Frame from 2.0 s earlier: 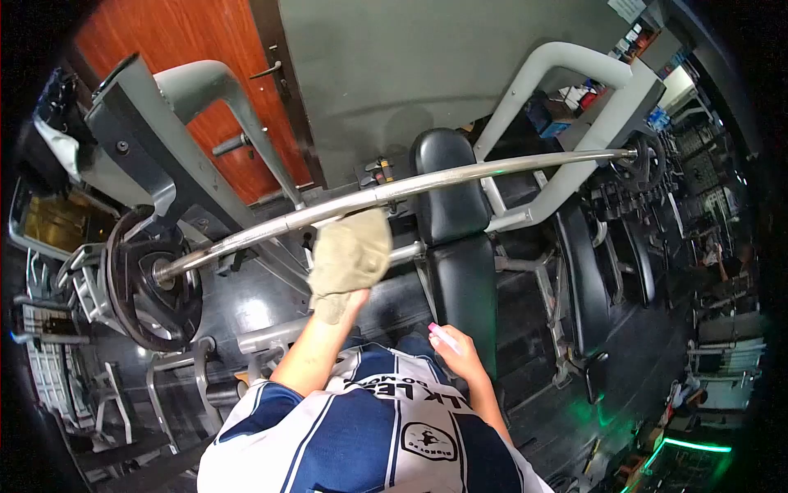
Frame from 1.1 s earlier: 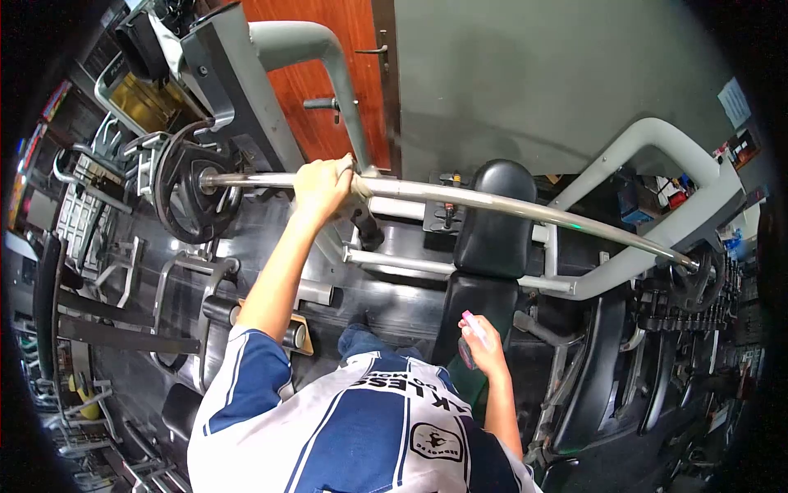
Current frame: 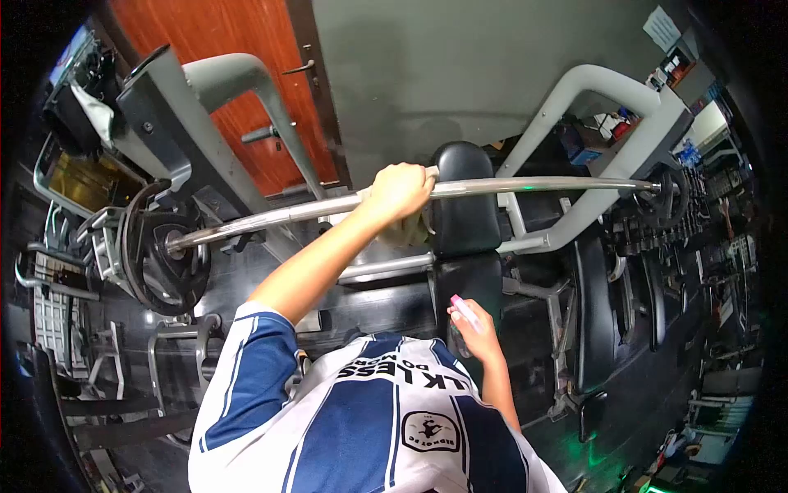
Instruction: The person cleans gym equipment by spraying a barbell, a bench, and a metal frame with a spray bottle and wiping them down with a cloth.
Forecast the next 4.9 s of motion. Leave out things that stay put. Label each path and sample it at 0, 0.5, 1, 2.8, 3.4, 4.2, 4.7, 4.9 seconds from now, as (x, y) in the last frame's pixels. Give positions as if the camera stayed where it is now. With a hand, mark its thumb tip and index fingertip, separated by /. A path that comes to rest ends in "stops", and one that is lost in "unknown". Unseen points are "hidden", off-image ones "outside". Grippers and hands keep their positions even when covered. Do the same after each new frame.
beige cloth: (409, 226) (404, 196) (380, 276) (277, 314) (281, 353) (266, 419) (289, 400) (275, 375)
clear spray bottle with pink nozzle: (463, 323) (482, 323) (478, 315) (326, 318) (387, 370) (407, 394) (284, 307) (263, 272)
left hand: (430, 177)/(414, 180) (431, 201)/(441, 184) (332, 251)/(358, 238) (276, 311)/(292, 305) (258, 370)/(281, 340) (276, 396)/(276, 389) (315, 408)/(306, 391) (297, 375)/(283, 363)
right hand: (454, 311)/(454, 307) (472, 307)/(466, 303) (466, 302)/(461, 300) (313, 322)/(320, 315) (373, 376)/(380, 368) (387, 386)/(392, 383) (268, 308)/(285, 302) (253, 276)/(270, 272)

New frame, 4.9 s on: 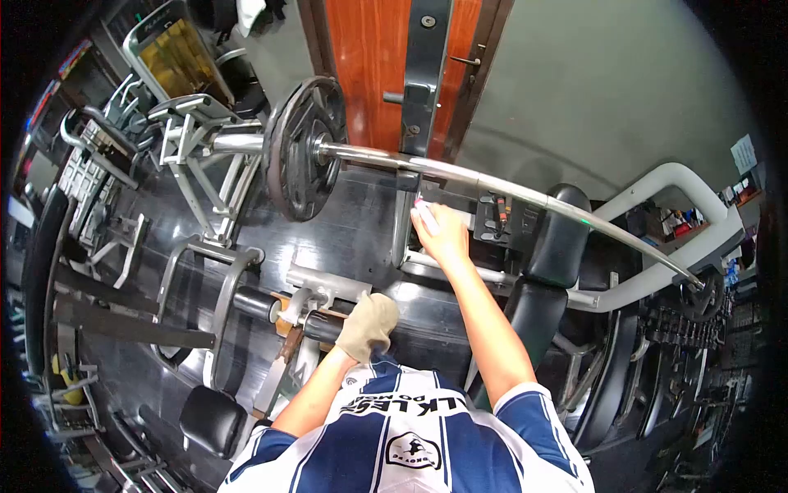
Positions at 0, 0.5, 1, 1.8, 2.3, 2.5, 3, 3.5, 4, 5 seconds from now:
beige cloth: (368, 325) (399, 238) (386, 208) (396, 213) (403, 219) (405, 223) (365, 142) (395, 173) (447, 209) (375, 196)
clear spray bottle with pink nozzle: (426, 217) (471, 377) (461, 316) (477, 345) (467, 331) (467, 322) (473, 327) (475, 343) (483, 343) (476, 338)
left hand: (394, 332)/(384, 316) (410, 231)/(413, 231) (408, 187)/(404, 192) (415, 210)/(410, 212) (417, 199)/(414, 203) (423, 213)/(418, 222) (403, 175)/(395, 169) (434, 204)/(441, 181) (420, 186)/(413, 165) (343, 157)/(364, 161)
right hand: (416, 215)/(431, 220) (465, 363)/(464, 370) (450, 311)/(457, 315) (466, 336)/(471, 341) (455, 326)/(462, 329) (454, 318)/(461, 319) (460, 323)/(466, 324) (464, 338)/(470, 340) (473, 339)/(477, 339) (465, 333)/(473, 338)

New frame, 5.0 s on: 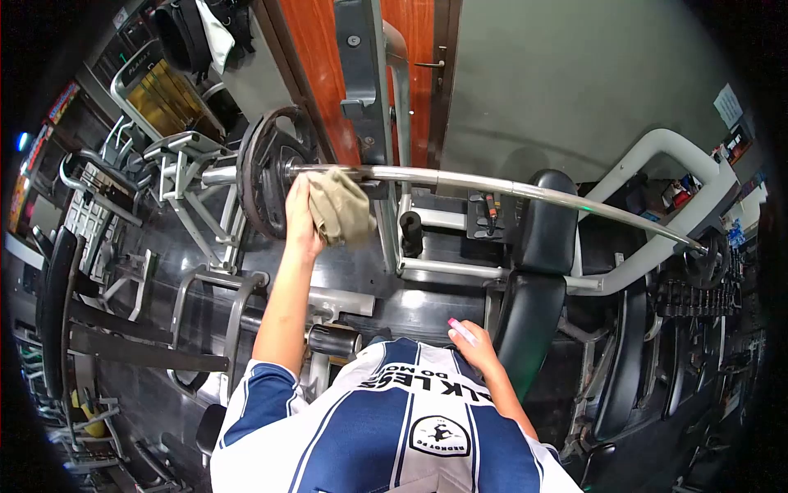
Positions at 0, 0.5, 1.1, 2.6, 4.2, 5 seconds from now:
beige cloth: (339, 207) (371, 264) (375, 347) (364, 289) (346, 225) (397, 266)
clear spray bottle with pink nozzle: (463, 333) (461, 327) (459, 327) (418, 358) (445, 374) (451, 382)
left hand: (304, 176)/(324, 178) (347, 244)/(371, 239) (364, 346)/(366, 342) (354, 291)/(354, 280) (368, 226)/(358, 212) (402, 254)/(392, 243)
right hand: (450, 329)/(460, 333) (449, 324)/(457, 329) (449, 326)/(453, 325) (408, 344)/(407, 347) (438, 365)/(440, 366) (446, 371)/(446, 376)

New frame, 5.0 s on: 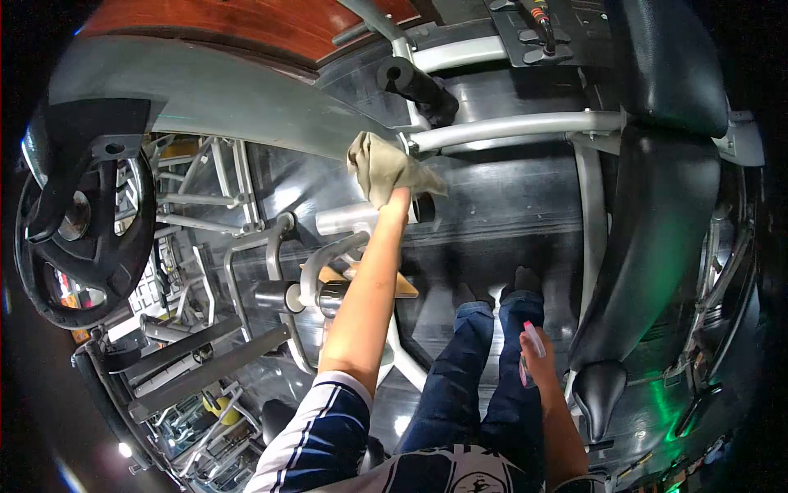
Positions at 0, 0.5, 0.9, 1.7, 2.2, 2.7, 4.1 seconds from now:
beige cloth: (385, 169) (245, 127) (446, 278) (417, 273) (338, 280) (203, 162) (313, 114)
clear spray bottle with pink nozzle: (531, 351) (517, 348) (505, 344) (439, 330) (369, 327) (343, 332) (395, 326)
left hand: (386, 144)/(360, 133) (277, 111)/(268, 111) (471, 275)/(462, 251) (454, 344)/(439, 312) (387, 337)/(371, 307) (347, 343)/(347, 310) (407, 339)/(394, 308)
right hand: (522, 334)/(524, 336) (506, 333)/(509, 334) (495, 329)/(495, 317) (403, 345)/(420, 300) (342, 280)/(352, 265) (153, 141)/(128, 106) (305, 112)/(316, 81)

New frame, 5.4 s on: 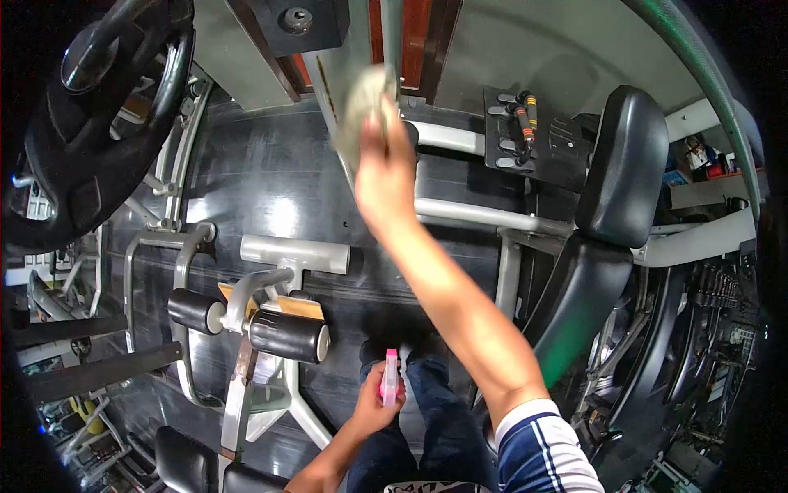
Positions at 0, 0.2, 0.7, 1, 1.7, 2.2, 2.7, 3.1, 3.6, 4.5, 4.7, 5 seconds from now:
beige cloth: (363, 111) (351, 31) (400, 370) (398, 392) (481, 476) outside (682, 445) hidden hidden hidden hidden hidden
clear spray bottle with pink nozzle: (392, 378) (390, 381) (369, 377) (375, 364) (444, 462) outside hidden hidden hidden hidden hidden hidden
left hand: (402, 391)/(396, 362) (404, 395)/(396, 363) (390, 387)/(370, 356) (390, 371)/(381, 351) (470, 471)/(465, 433) outside unknown
right hand: (368, 116)/(372, 90) outside (406, 347)/(402, 344) (401, 378)/(397, 372) (487, 481)/(478, 448) outside (667, 473)/(681, 394) unknown

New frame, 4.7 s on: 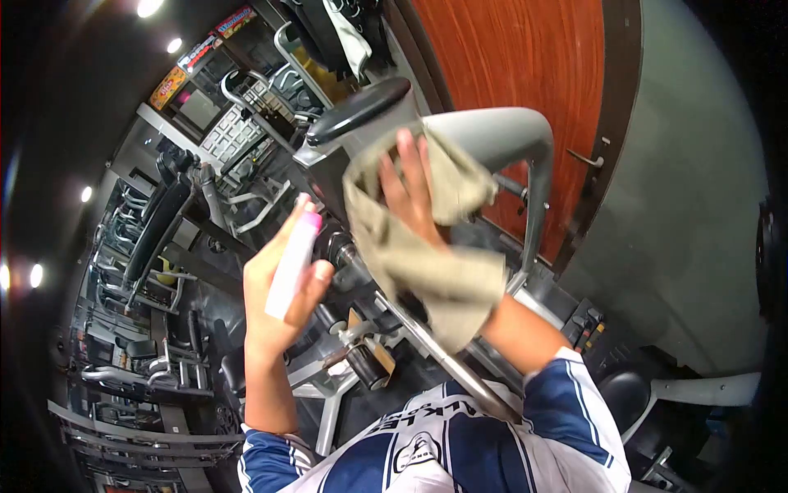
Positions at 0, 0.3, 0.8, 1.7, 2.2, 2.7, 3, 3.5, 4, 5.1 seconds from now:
beige cloth: (419, 234) (405, 184) (413, 232) (407, 145) (442, 277) (451, 286) (441, 270) (455, 327) (491, 323) (506, 327)
clear spray bottle with pink nozzle: (293, 265) (310, 265) (308, 266) (312, 262) (290, 375) (338, 394) (360, 391) (400, 384) (433, 310) (383, 338)
left hand: (331, 260)/(314, 209) (337, 267)/(325, 207) (336, 268)/(327, 207) (334, 262)/(324, 211) (308, 386)/(312, 315) (348, 393)/(351, 370) (369, 389)/(368, 377) (419, 390)/(413, 375) (453, 305)/(440, 285) (337, 315)/(358, 292)
right hand: (374, 227)/(367, 177) (386, 171)/(369, 129) (389, 222)/(372, 193) (370, 91)/(362, 77) (422, 280)/(422, 244) (428, 288)/(415, 280) (426, 274)/(421, 251) (441, 312)/(447, 291) (461, 316)/(471, 298) (502, 303)/(498, 300)

